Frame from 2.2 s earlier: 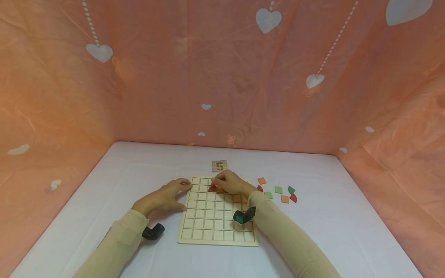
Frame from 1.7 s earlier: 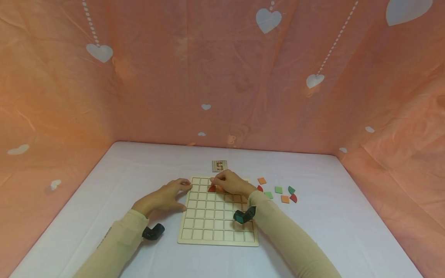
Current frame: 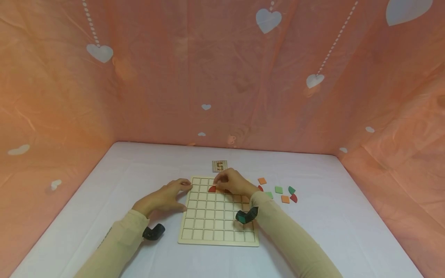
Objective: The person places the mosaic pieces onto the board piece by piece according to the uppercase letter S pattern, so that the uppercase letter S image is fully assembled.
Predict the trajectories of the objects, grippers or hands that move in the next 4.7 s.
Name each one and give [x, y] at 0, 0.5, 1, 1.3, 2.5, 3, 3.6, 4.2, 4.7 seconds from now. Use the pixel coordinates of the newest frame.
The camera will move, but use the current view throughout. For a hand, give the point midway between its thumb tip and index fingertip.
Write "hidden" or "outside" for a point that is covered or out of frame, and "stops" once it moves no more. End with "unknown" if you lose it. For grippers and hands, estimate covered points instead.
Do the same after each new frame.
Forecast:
right hand: [212, 185] [216, 181] [224, 181] [230, 183] [262, 178] [273, 180] [276, 191] [276, 189] [271, 186]

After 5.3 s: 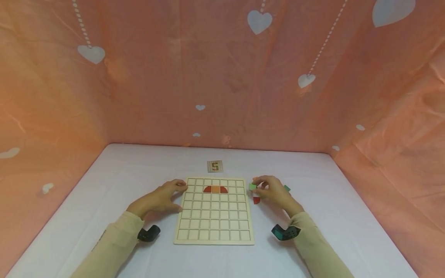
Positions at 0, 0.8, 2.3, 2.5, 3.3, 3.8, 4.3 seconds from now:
light green square tile: [252, 187] [234, 190] [206, 196] stops
right hand: [251, 188] [232, 191] [202, 196] [202, 196] [202, 197] stops

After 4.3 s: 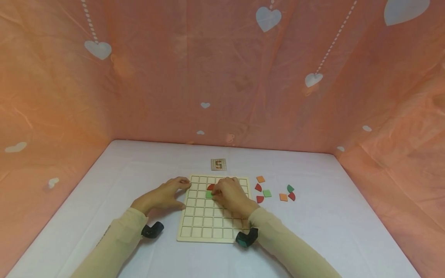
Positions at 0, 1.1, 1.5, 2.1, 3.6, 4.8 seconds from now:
red quarter-circle tile: [260, 199] [260, 199] [260, 199] [260, 199] [260, 200] [254, 190]
right hand: [209, 196] [222, 189] [229, 187] [245, 179] [257, 200] [249, 190]

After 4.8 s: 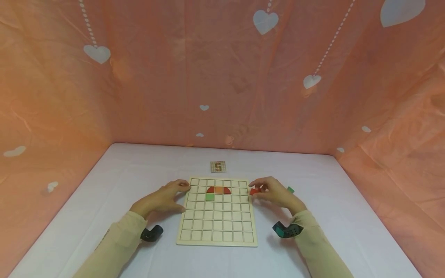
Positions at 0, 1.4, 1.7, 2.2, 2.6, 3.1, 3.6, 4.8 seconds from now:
red quarter-circle tile: [254, 192] [239, 194] [232, 198] [218, 203] [212, 205] stops
right hand: [249, 192] [235, 198] [229, 200] [215, 205] [208, 208] stops

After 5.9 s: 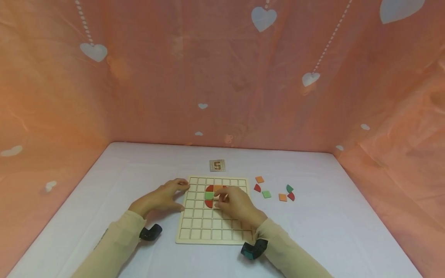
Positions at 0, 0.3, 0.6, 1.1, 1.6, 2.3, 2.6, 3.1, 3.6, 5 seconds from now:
orange square tile: [259, 179] [259, 179] [259, 179] [259, 179] [259, 179] [260, 180] [260, 180] [259, 179] [256, 178] [225, 197]
right hand: [211, 201] [218, 195] [227, 187] [243, 179] [255, 176] [259, 179] [259, 181] [258, 179] [255, 180] [224, 199]

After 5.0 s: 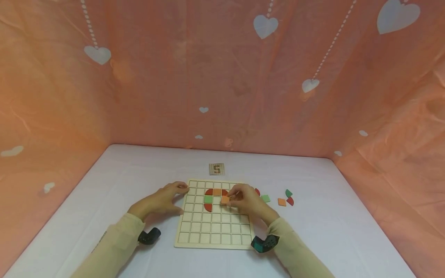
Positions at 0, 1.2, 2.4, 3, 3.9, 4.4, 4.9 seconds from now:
orange square tile: [225, 200] [217, 208] stops
right hand: [224, 202] [216, 209] [214, 209] [214, 208] [230, 186] [238, 180] [250, 175]

